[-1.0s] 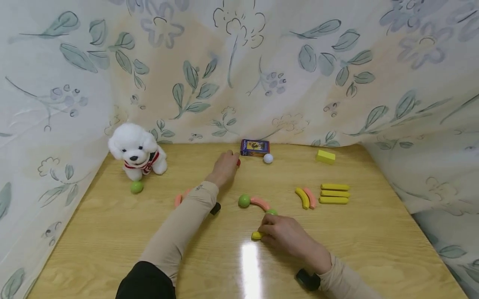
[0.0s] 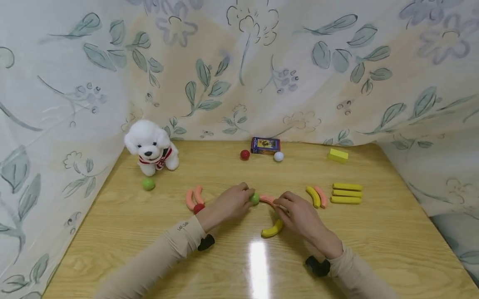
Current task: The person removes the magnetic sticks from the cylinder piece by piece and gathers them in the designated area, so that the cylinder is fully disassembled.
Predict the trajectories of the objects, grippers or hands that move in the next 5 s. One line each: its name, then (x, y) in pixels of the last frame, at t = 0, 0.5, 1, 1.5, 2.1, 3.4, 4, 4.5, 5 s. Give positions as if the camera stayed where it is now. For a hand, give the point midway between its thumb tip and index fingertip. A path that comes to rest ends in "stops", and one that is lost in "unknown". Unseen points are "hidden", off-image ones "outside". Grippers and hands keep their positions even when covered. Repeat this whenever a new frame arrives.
green magnetic ball: (254, 199) (254, 214) (254, 214) (251, 169) (255, 164) (261, 165) stops
curved pink magnetic stick: (269, 200) (269, 214) (268, 215) (269, 214) (271, 215) (261, 208) (256, 206) hidden hidden
curved yellow magnetic stick: (273, 230) (273, 230) (273, 230) (273, 230) (273, 230) (277, 234) (283, 235) stops
left hand: (255, 198) (257, 216) (255, 215) (250, 169) (255, 163) (261, 209) (254, 208) (212, 192) (215, 189)
right hand: (276, 212) (275, 222) (278, 220) (277, 220) (278, 220) (274, 212) stops

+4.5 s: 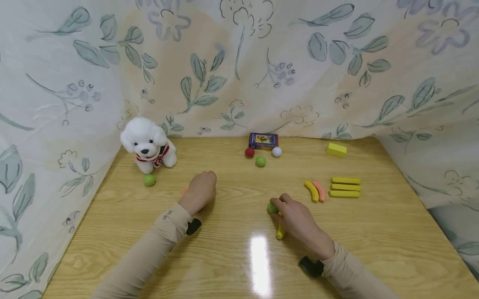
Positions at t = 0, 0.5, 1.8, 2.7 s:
green magnetic ball: (272, 208) (272, 208) (259, 219) (248, 211)
curved yellow magnetic stick: (281, 231) (281, 230) (275, 220) (268, 213)
left hand: (209, 188) (212, 186) (243, 202) (248, 213)
right hand: (273, 210) (273, 210) (280, 226) (276, 218)

